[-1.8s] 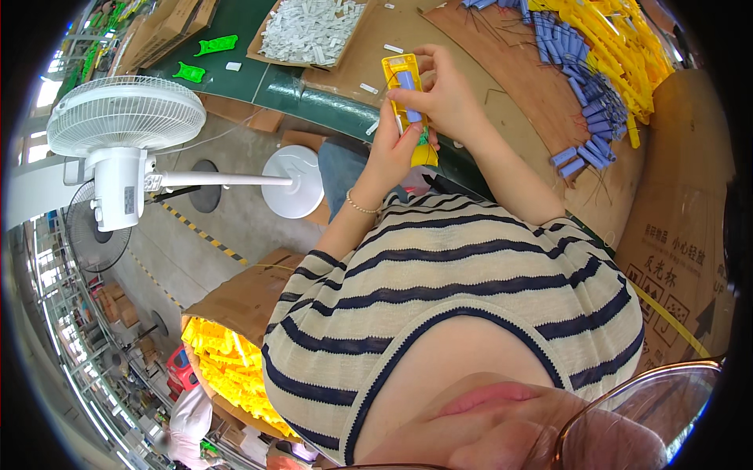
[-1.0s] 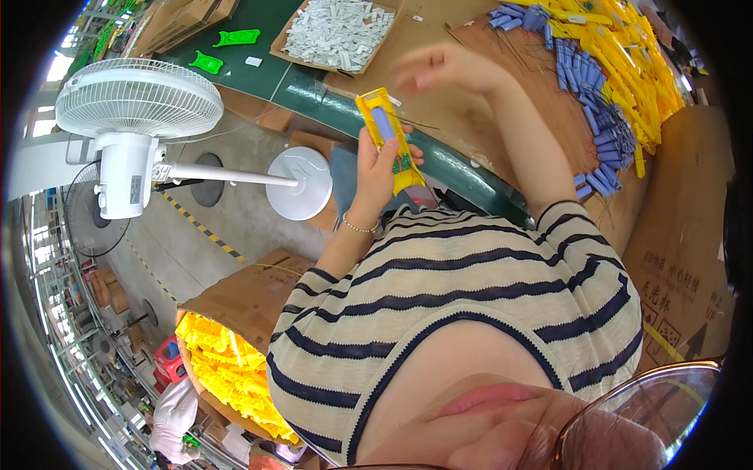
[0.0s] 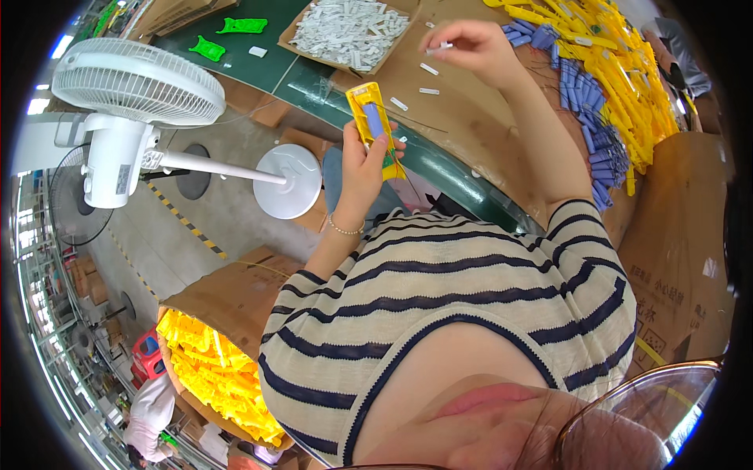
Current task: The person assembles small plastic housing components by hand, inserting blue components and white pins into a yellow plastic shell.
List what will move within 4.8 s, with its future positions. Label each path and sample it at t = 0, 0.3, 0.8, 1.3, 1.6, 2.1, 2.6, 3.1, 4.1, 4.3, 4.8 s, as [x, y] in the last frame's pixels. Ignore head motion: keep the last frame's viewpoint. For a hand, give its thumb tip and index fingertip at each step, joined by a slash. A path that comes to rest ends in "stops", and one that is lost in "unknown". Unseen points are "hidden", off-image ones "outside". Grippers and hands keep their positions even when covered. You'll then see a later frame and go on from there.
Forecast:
yellow plastic shell: [375, 129] [441, 133] [460, 148] [462, 173] [449, 1] outside outside outside hidden hidden hidden
blue battery with wires: [374, 120] [442, 124] [464, 136] [468, 153] [463, 5] outside outside outside hidden hidden hidden
small white plastic insert: [439, 48] [439, 94] [448, 102] [459, 125] hidden hidden hidden hidden hidden hidden hidden
yellow plastic shell: hidden hidden hidden hidden hidden hidden hidden hidden [458, 93] [417, 77] [387, 78]
left hand: [385, 134]/[377, 121] [437, 141]/[428, 126] [448, 151]/[439, 136] [442, 156]/[446, 149] [382, 131]/[373, 108] [394, 154]/[395, 138] [393, 148]/[400, 136] [392, 142]/[398, 132] [460, 91]/[474, 58] [425, 79]/[425, 42] [402, 90]/[382, 53]
right hand: [437, 53]/[424, 40] [449, 101]/[440, 89] [453, 107]/[455, 106] [456, 125]/[443, 117] [477, 13]/[473, 16] outside [562, 23]/[563, 20] [570, 12]/[571, 4] [487, 165]/[476, 98] [437, 182]/[425, 142] [502, 165]/[484, 155]

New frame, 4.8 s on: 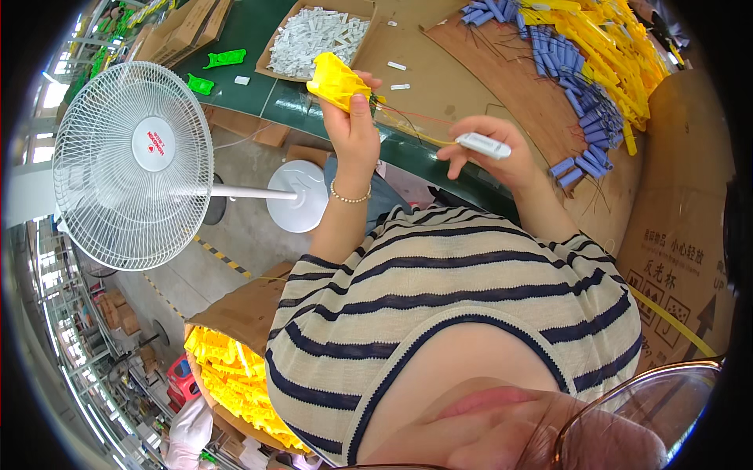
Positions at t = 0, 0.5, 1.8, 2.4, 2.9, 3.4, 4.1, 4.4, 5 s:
yellow plastic shell: [342, 85] [362, 85] [446, 118] [449, 132] [421, 107] [402, 108] [394, 113] [401, 118] [419, 104]
white wired light module: [484, 146] [499, 120] [443, 90] hidden hidden hidden hidden hidden hidden
left hand: [356, 92]/[335, 63] [372, 95]/[368, 77] [438, 131]/[444, 118] [440, 129]/[458, 134] [419, 119]/[432, 104] [404, 116]/[405, 98] [401, 124]/[399, 104] [408, 129]/[407, 110] [430, 123]/[425, 102]
right hand: [471, 143]/[451, 137] [480, 134]/[475, 107] [461, 108]/[464, 95] [459, 103]/[448, 88] [437, 116]/[436, 111] [424, 135]/[430, 136] [476, 40]/[478, 35] [479, 18]/[474, 14] [437, 109]/[435, 103]

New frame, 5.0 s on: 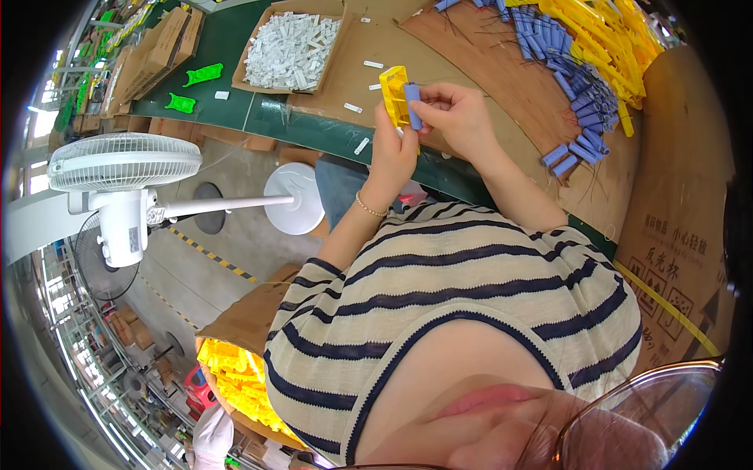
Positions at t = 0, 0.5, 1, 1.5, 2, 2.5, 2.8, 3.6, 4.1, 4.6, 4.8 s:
yellow plastic shell: [398, 103] [387, 113] [380, 123] [346, 155] [318, 171] [310, 166] [314, 160] [378, 146] [367, 84] outside outside
blue battery with wires: [414, 106] [399, 119] [385, 121] [336, 142] [313, 164] [305, 159] [309, 154] [379, 136] [376, 64] outside outside
small white plastic insert: hidden hidden hidden hidden hidden [307, 28] [329, 78] [382, 103] hidden hidden hidden
left hand: [411, 122]/[403, 101] [409, 135]/[391, 104] [401, 139]/[385, 106] [366, 144]/[366, 122] [351, 164]/[348, 151] [346, 156]/[342, 145] [353, 153]/[345, 136] [401, 148]/[393, 137] [359, 140]/[353, 114] [399, 143]/[398, 126] [385, 151]/[385, 137]
right hand: [415, 108]/[414, 101] [402, 115]/[406, 110] [388, 109]/[392, 98] [347, 107]/[343, 107] [325, 38]/[330, 28] [310, 35]/[307, 34] [339, 75]/[332, 74] [394, 101]/[392, 94] [409, 44]/[398, 47] outside outside

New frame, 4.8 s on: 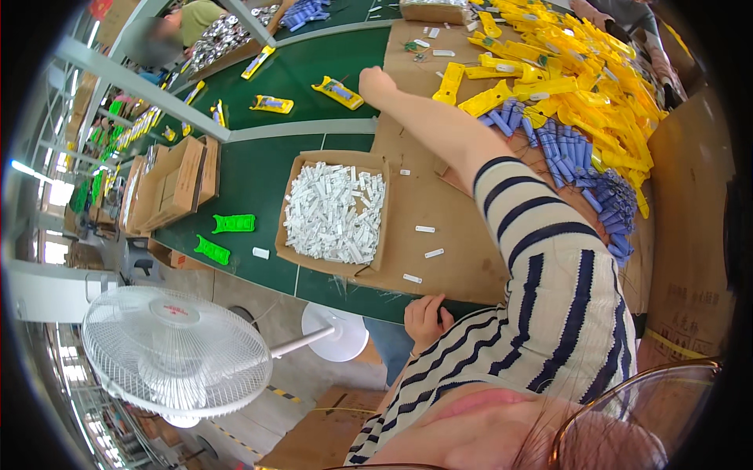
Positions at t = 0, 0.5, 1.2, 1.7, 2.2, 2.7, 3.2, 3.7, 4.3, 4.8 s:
yellow plastic shell: hidden hidden [481, 292] [423, 341] [380, 344] [395, 330] [411, 308] [460, 291] [457, 284] [461, 283]
white wired light module: hidden hidden [476, 260] [489, 290] [497, 310] [532, 283] [537, 314] [489, 301] [480, 291] [485, 286]
left hand: [441, 308]/[440, 296] [437, 306]/[440, 295] [469, 314]/[447, 272] [399, 371]/[419, 309] [403, 357]/[371, 319] [414, 352]/[386, 303] [419, 328]/[415, 290] [460, 308]/[452, 285] [459, 302]/[453, 283] [461, 302]/[453, 278]
right hand: [366, 84]/[367, 82] [499, 71]/[497, 59] [494, 314]/[488, 263] [472, 309]/[481, 254] [495, 320]/[472, 304] [525, 292]/[508, 275] [530, 324]/[523, 311] [496, 290]/[493, 282] [490, 292]/[481, 279] [495, 284]/[498, 277]

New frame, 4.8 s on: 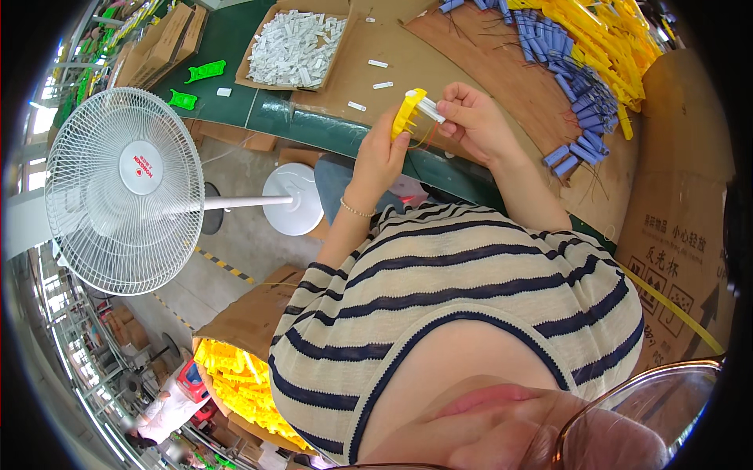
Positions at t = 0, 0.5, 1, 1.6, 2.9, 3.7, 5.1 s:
yellow plastic shell: [407, 114] [427, 135] [400, 118] [427, 136] [426, 149] [424, 150] [405, 120]
left hand: [405, 134]/[400, 109] [413, 143]/[429, 137] [385, 119]/[408, 121] [425, 139]/[412, 109] [423, 149]/[412, 111] [413, 150]/[410, 133] [421, 155]/[396, 109]
right hand: [438, 106]/[444, 104] [432, 111]/[433, 84] [419, 120]/[425, 92] [418, 105]/[414, 91] [433, 122]/[417, 87] [430, 110]/[407, 85] [397, 126]/[402, 77]

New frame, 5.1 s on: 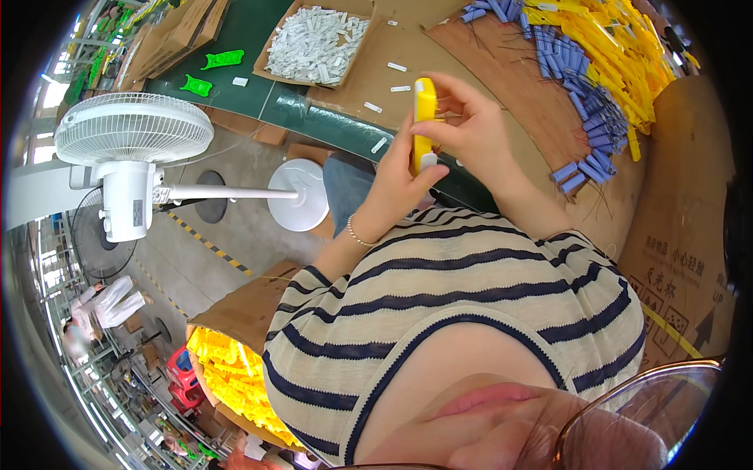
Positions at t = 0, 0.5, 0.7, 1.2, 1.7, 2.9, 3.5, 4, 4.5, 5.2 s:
yellow plastic shell: [424, 125] [403, 118] [391, 117] [391, 121] [391, 127] [410, 132] [399, 129] [398, 133] [382, 120] [351, 109]
blue battery with wires: hidden hidden hidden hidden hidden [409, 114] [392, 113] [392, 116] [390, 111] [395, 134]
left hand: [435, 160]/[415, 112] [406, 137]/[403, 109] [390, 132]/[382, 106] [399, 135]/[382, 106] [400, 141]/[391, 112] [409, 138]/[413, 106] [398, 124]/[401, 111] [397, 126]/[397, 115] [387, 131]/[372, 105] [361, 129]/[349, 102]
right hand: [416, 130]/[424, 81] [423, 133]/[425, 126] [416, 146]/[422, 144] [417, 144]/[418, 141] [467, 12]/[468, 9] [401, 104]/[403, 94] [386, 107]/[387, 111] [384, 115]/[384, 113] [387, 113]/[395, 115] [385, 141]/[387, 127]

